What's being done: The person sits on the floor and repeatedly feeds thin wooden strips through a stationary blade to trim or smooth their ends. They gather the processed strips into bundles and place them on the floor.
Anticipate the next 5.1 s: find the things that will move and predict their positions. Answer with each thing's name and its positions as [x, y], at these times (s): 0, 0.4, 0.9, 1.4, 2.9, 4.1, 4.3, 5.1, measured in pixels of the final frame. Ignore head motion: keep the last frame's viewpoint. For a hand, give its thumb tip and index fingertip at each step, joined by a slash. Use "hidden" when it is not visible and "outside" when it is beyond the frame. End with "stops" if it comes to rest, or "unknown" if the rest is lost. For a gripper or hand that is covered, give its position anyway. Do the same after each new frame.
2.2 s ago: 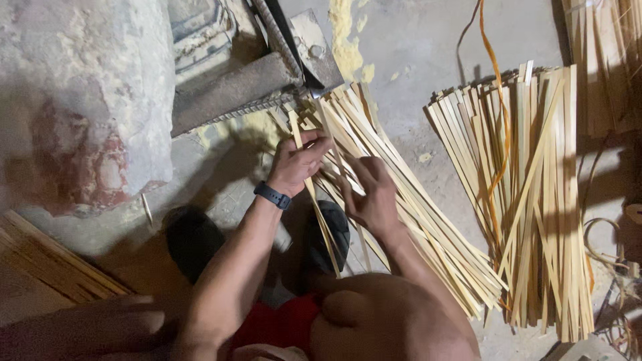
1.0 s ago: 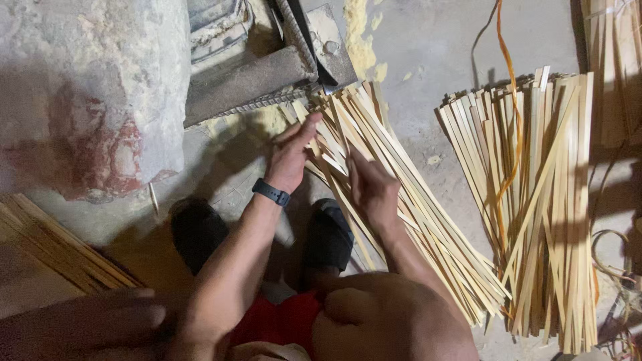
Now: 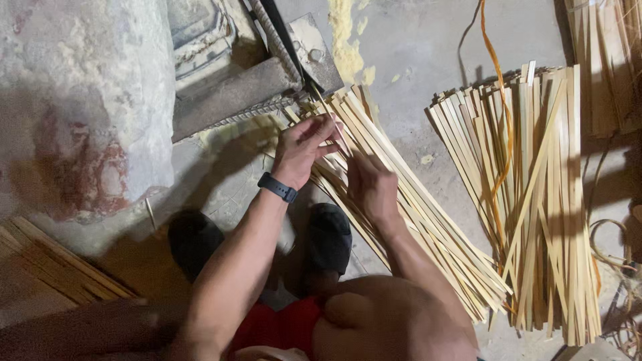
orange plastic strap: [509, 130] [509, 130] [509, 130] [555, 179] outside hidden hidden outside
small bundle of bamboo strips: [60, 263] [60, 263] [60, 263] [60, 263] [60, 263] [60, 263] [60, 263] outside
single thin bamboo strip: [359, 172] [340, 150] hidden hidden hidden hidden hidden hidden
left hand: [329, 124]/[335, 122] [315, 143]/[319, 157] [363, 216]/[356, 222] [348, 203]/[345, 190] outside/[413, 352] outside [79, 260]/[66, 258] [97, 278]/[78, 275]
right hand: [350, 162]/[348, 153] [323, 136]/[326, 116] [446, 173]/[469, 163] [504, 167]/[506, 167] outside [344, 249]/[354, 242] [200, 136]/[200, 115] outside

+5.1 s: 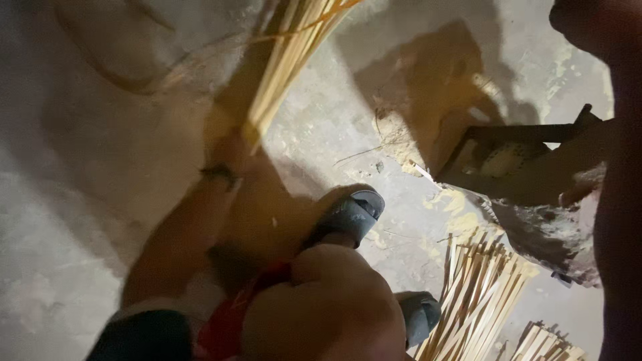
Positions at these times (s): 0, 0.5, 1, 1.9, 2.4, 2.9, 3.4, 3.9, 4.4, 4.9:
orange plastic strap: [266, 38] [326, 28] [221, 58] stops
large bundle of bamboo strips: [471, 306] [471, 306] [471, 306] [471, 306] [442, 352] [435, 359] [429, 348] outside outside outside
small bundle of bamboo strips: [291, 60] [166, 182] [264, 73] [303, 171] stops
left hand: [250, 153]/[240, 134] [85, 308]/[66, 272] [280, 114]/[258, 101] [425, 318]/[397, 294] [428, 350]/[410, 335] [427, 347]/[415, 334] [421, 343]/[407, 327] outside outside outside
right hand: [497, 51]/[514, 21] [510, 25]/outside [505, 253]/[521, 226] [423, 348]/[451, 353] [379, 353]/[389, 352] [382, 351]/[401, 351] [382, 345]/[397, 347] outside outside [514, 359]/outside

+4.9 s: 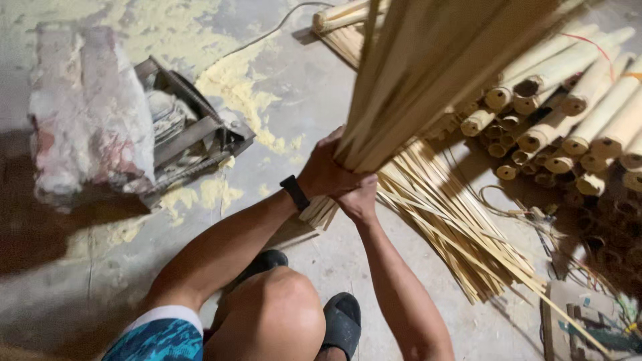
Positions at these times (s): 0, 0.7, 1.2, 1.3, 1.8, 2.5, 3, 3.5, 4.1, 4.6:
large bundle of bamboo strips: [386, 115] [202, 191] [26, 235] outside outside outside hidden hidden hidden hidden
left hand: [367, 181]/[361, 134] [219, 227]/[219, 150] [132, 311]/[104, 292] [113, 315]/[79, 304] [70, 318]/outside outside [294, 247]/[295, 237] [357, 216]/[351, 226] [380, 193]/[367, 211] [376, 229]/[372, 230]
right hand: [323, 185]/[338, 165] [222, 182]/[202, 164] [17, 292]/[30, 271] outside/[17, 293] [48, 353]/[67, 333] [350, 232]/[351, 217] [416, 247]/[440, 206] [450, 254]/[460, 252] [472, 262]/[476, 230] [388, 299]/[393, 276]

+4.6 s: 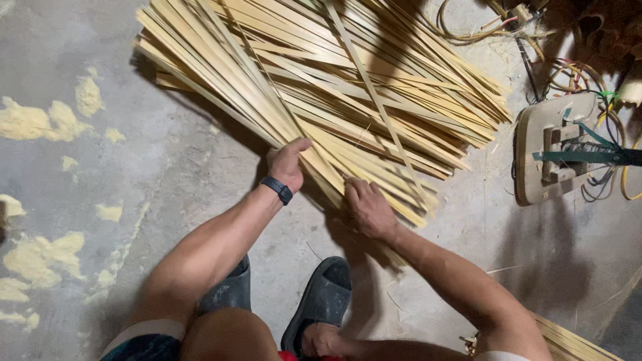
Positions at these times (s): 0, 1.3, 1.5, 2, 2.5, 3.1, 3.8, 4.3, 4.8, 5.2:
bundle of flat bamboo strips: [291, 135] [244, 144] [220, 143] [142, 127] [135, 95] outside [270, 109] [305, 174] [219, 257] [231, 270]
single long bamboo strip: hidden hidden hidden hidden outside outside outside outside outside [281, 220]
left hand: [309, 138]/[305, 134] [250, 143]/[251, 118] [211, 125]/[203, 95] [184, 141]/[179, 112] [96, 241]/[95, 96] [210, 214]/[127, 34] [305, 177]/[280, 106] [283, 253]/[248, 116] [94, 235]/[92, 225] [124, 243]/[113, 230]
right hand: [351, 207]/[350, 182] [285, 206]/[284, 170] [270, 210]/[273, 158] [233, 150]/[240, 87] [221, 186]/[206, 123] unknown

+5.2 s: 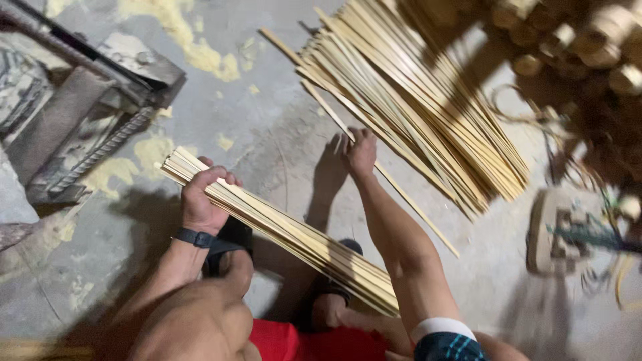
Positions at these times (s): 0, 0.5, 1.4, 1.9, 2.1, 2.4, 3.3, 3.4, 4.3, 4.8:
bundle of flat bamboo strips: [281, 231] [276, 219] [275, 200] [268, 197] [276, 202] [275, 204] [268, 202] [272, 202] [269, 198] [279, 202]
single long bamboo strip: [379, 168] [243, 136] [229, 125] [243, 129] [219, 120] [244, 134] [293, 153] hidden hidden hidden
left hand: [215, 172]/[208, 161] [205, 169]/[206, 153] [211, 149]/[223, 147] [207, 150]/[215, 143] [215, 153]/[222, 147] [214, 152]/[223, 151] [209, 155]/[218, 147] [215, 153]/[220, 150] [211, 145]/[221, 141] [219, 153]/[224, 144]
right hand: [347, 133]/[351, 130] [277, 153]/[265, 141] [247, 132]/[237, 120] [244, 137]/[237, 128] [223, 130]/[214, 118] [231, 134]/[222, 119] [211, 127]/[203, 114] [238, 133]/[232, 121] [253, 153]/[248, 149] [224, 130]/[227, 132]

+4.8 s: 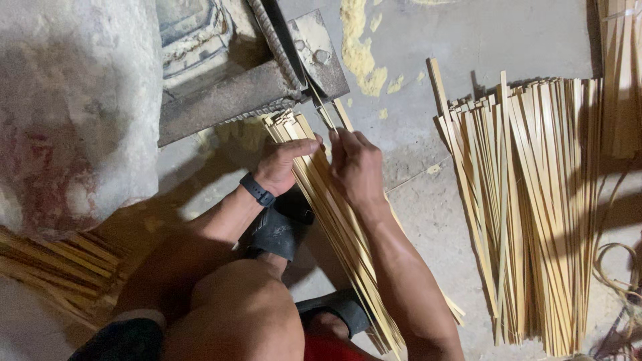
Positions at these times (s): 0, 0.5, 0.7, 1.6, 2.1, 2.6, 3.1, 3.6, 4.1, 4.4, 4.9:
left hand: [310, 146]/[318, 138] [316, 141]/[320, 138] [312, 140]/[321, 135] [313, 145]/[320, 141] [305, 138]/[312, 135] [314, 139]/[317, 128] [314, 138]/[320, 135] [312, 131]/[318, 135] [307, 140]/[315, 131] [319, 140]/[324, 137] [311, 141]/[316, 131]
right hand: [334, 137]/[335, 139] [345, 171]/[349, 157] [350, 167]/[346, 158] [349, 178]/[349, 166] [321, 128]/[324, 128] [349, 161]/[347, 149] [344, 153]/[346, 135] [355, 170]/[353, 158] [326, 130]/[327, 113] [349, 167]/[356, 150] [328, 132]/[328, 117]

